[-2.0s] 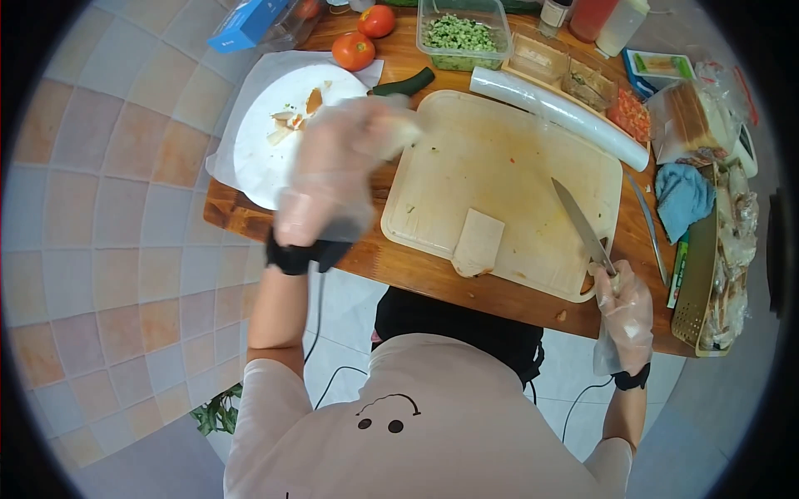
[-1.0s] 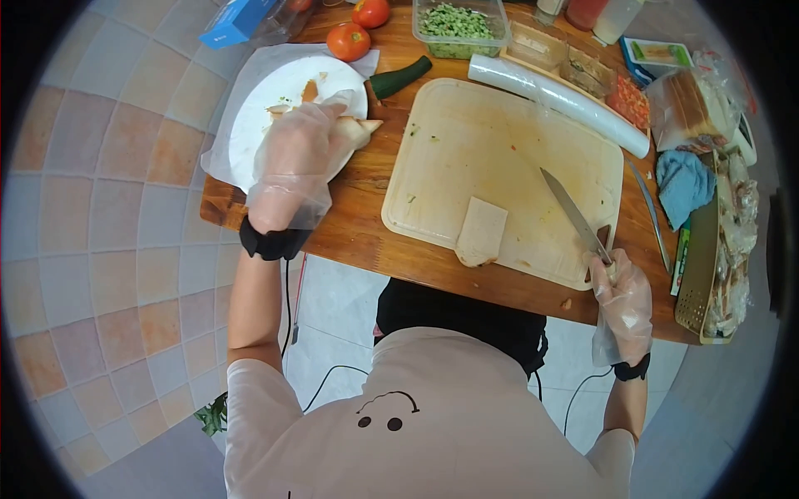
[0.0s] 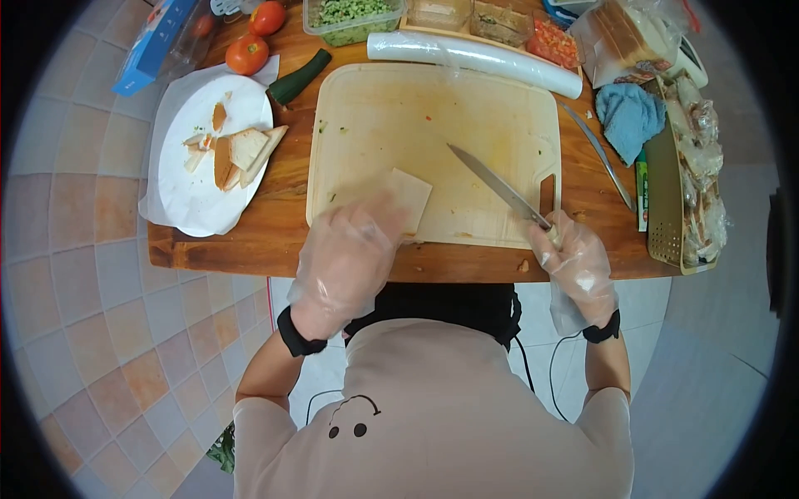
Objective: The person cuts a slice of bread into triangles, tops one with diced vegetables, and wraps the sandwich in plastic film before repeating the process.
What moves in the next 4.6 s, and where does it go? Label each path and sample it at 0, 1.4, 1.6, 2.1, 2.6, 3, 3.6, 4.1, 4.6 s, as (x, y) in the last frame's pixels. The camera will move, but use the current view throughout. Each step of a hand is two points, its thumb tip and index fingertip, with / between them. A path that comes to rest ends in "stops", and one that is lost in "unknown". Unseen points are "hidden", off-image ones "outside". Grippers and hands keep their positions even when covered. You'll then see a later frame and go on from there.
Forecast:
kitchen knife with cream handle: (512, 196) (463, 205) (470, 198) (474, 196) (476, 195) (461, 209) (452, 211) (453, 211) (478, 172)
bread slice with brown underside: (404, 202) (401, 210) (401, 208) (419, 212) stops
left hand: (389, 241)/(399, 208) (383, 245)/(379, 215) (388, 247)/(382, 213) (419, 268)/(411, 239) (429, 261)/(439, 240) (433, 266)/(446, 246) (423, 265)/(439, 244) (416, 264)/(441, 245) (427, 261)/(445, 238)
right hand: (529, 231)/(547, 239) (491, 237)/(520, 240) (496, 233)/(522, 235) (499, 234)/(524, 236) (500, 233)/(525, 233) (493, 235)/(523, 227) (484, 220)/(503, 201) (485, 221)/(503, 203) (505, 210)/(526, 206)

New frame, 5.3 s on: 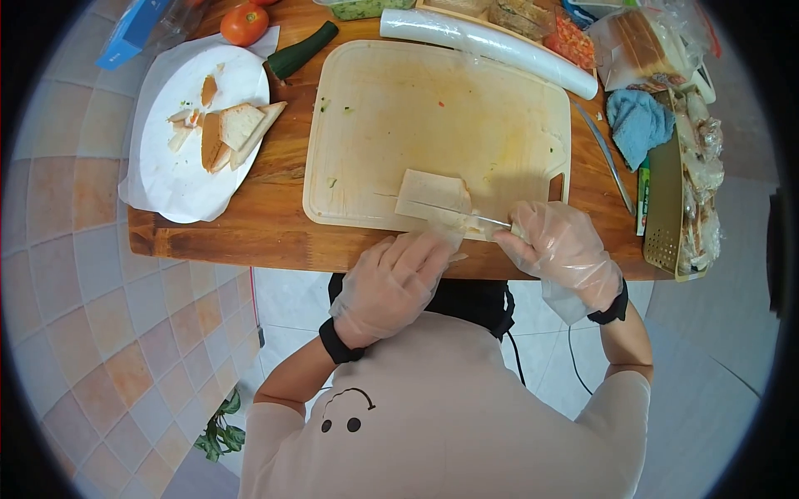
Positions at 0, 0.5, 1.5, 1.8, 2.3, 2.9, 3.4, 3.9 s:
kitchen knife with cream handle: (481, 217) (479, 208) (508, 173) (513, 164) (546, 171) (478, 191) (502, 170) (487, 192)
bread slice with brown underside: (433, 200) (432, 199) (435, 199) (435, 198) (420, 178) (435, 188) (437, 184) (427, 194)
left hand: (435, 263)/(446, 246) (434, 262)/(450, 246) (403, 229)/(393, 171) (406, 224)/(422, 163) (454, 232)/(472, 185) (415, 243)/(423, 223) (429, 232)/(432, 207) (391, 227)/(405, 205)
right hand: (499, 236)/(526, 230) (504, 234)/(528, 224) (509, 224)/(512, 209) (506, 222)/(506, 206) (531, 219)/(529, 209) (509, 231)/(524, 216) (521, 217)/(536, 209) (516, 233)/(531, 226)

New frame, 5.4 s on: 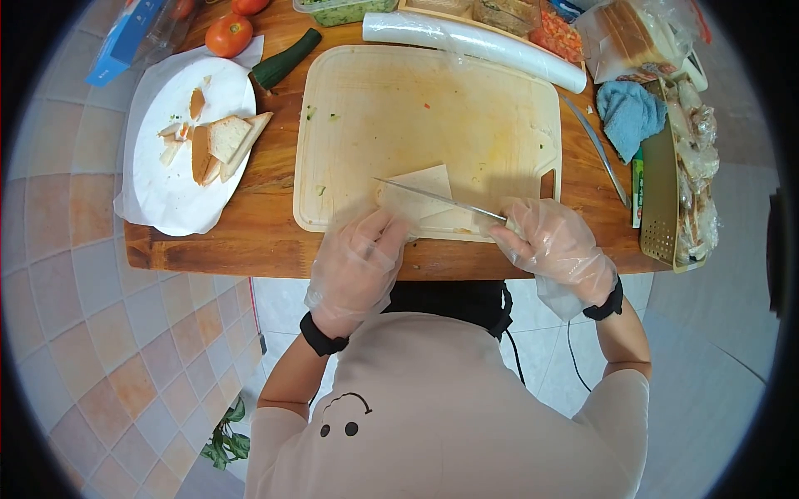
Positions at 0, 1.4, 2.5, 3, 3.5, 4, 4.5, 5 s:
kitchen knife with cream handle: (459, 205) (457, 204) (458, 208) (472, 212) (490, 194) (519, 160) (543, 166) (525, 161)
bread slice with brown underside: (416, 196) (414, 196) (418, 190) (416, 191) (411, 199) (415, 201) (459, 173) (446, 161)
small white bread triangle: hidden hidden hidden hidden (451, 158) (451, 158) (451, 158) (331, 129)
left hand: (390, 238)/(402, 226) (390, 240)/(402, 218) (388, 229)/(403, 209) (391, 227)/(401, 211) (362, 222)/(357, 202) (398, 215)/(390, 176) (463, 162)/(466, 104) (448, 175)/(437, 137)
right hand: (498, 229)/(516, 223) (491, 228)/(513, 224) (496, 229)/(513, 231) (520, 244)/(532, 240) (516, 225)/(531, 220) (536, 205)/(544, 202) (555, 214)/(555, 216) (541, 210)/(543, 199)

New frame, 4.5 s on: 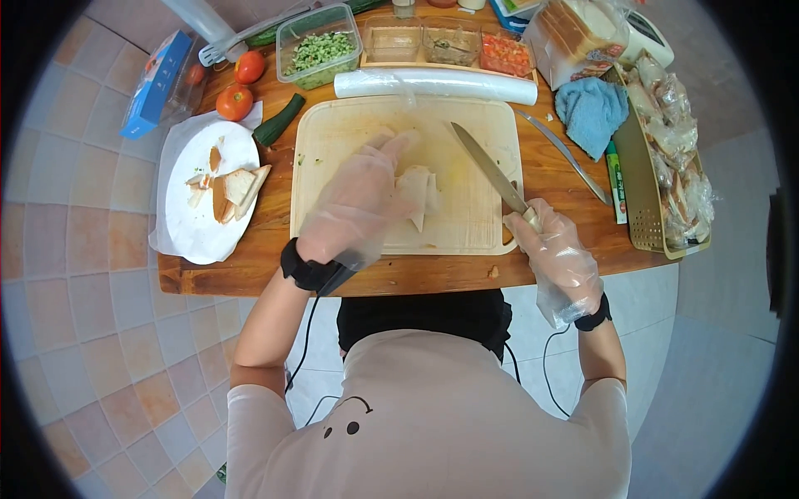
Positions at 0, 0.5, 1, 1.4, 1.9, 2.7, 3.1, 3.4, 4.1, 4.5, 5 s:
kitchen knife with cream handle: (497, 178) (484, 175) (445, 170) (446, 189) (449, 186) (480, 171) (484, 186) (482, 181) (452, 166) (465, 183) (465, 183)
bread slice with brown underside: (412, 196) (399, 188) (207, 190) (208, 193) (207, 193) (247, 213) (340, 205) (343, 210) (342, 227) (366, 238) (363, 244)
small white bread triangle: (432, 191) (320, 176) (199, 171) (207, 190) stops
left hand: (413, 187)/(410, 138) (399, 198)/(390, 170) (196, 189)/(192, 179) (171, 202)/(168, 188) (208, 209)/(193, 174) (223, 207)/(220, 182) (317, 215)/(314, 183) (331, 226)/(320, 193) (320, 215)/(337, 216) (354, 247)/(362, 233) (344, 236)/(356, 233)
right hand: (514, 219)/(520, 223) (497, 218)/(503, 208) (457, 209)/(465, 192) (453, 227)/(453, 195) (462, 222)/(452, 197) (479, 215)/(474, 188) (461, 229)/(456, 216) (467, 226)/(468, 202) (433, 229)/(438, 188) (366, 245)/(368, 227) (376, 250)/(375, 243)

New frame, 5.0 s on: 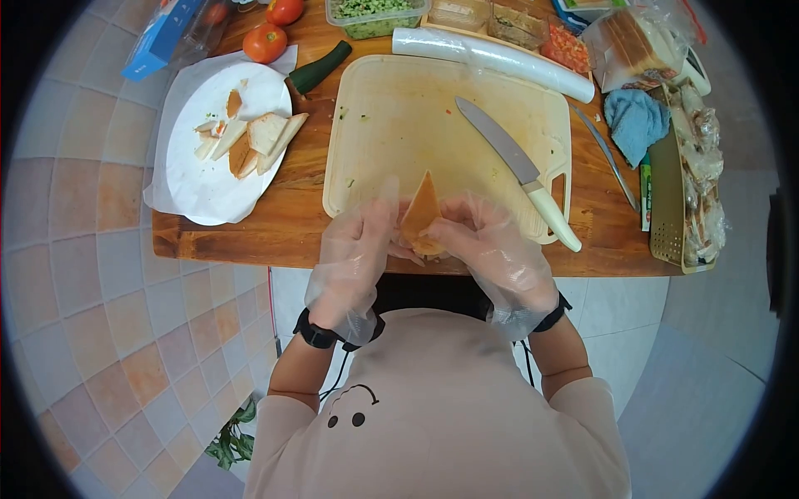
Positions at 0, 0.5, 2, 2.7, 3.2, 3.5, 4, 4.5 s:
bread slice with brown underside: (422, 217) (411, 215) (225, 137) (225, 144) (225, 144) (225, 144) (207, 145) hidden
left hand: (399, 205)/(406, 204) (403, 209)/(402, 196) (219, 152)/(211, 127) (398, 185)/(442, 173) (361, 189)/(419, 179) (426, 194)/(413, 173) (227, 151)/(205, 130) (281, 125)/(263, 109)
right hand: (436, 226)/(429, 217) (459, 207)/(445, 206) (489, 220)/(486, 204) (495, 195)/(415, 185) (466, 217)/(401, 201) (513, 220)/(436, 182) (524, 191)/(530, 155) (517, 192)/(521, 155)

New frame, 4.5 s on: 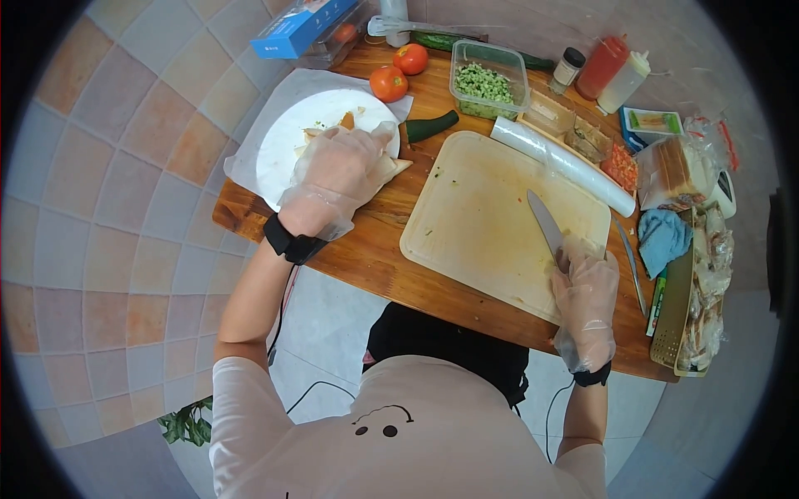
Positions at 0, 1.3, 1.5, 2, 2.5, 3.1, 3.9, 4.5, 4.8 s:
kitchen knife with cream handle: (554, 240) (554, 240) (554, 240) (554, 240) (554, 240) (554, 240) (554, 240) (554, 240) (560, 257)
bread slice with brown underside: hidden (334, 160) (334, 162) (302, 157) (282, 154) (293, 155) (312, 157) (295, 178) (295, 178)
triangular bread piece with crust edge: (388, 168) (425, 189) (482, 235) (490, 237) stops
left hand: (393, 162)/(382, 142) (338, 188)/(325, 140) (340, 189)/(326, 141) (290, 148)/(297, 130) (271, 155)/(271, 150) (337, 159)/(323, 134) (309, 167)/(315, 136) (483, 275)/(483, 215) (473, 254)/(480, 212)
right hand: (555, 278)/(566, 250) (438, 175)/(446, 175) (491, 220)/(502, 222) (538, 244)/(547, 213) (541, 253)/(547, 222) (541, 263)/(545, 231) (601, 218)/(603, 199) (588, 180)/(592, 173) (574, 286)/(584, 285)

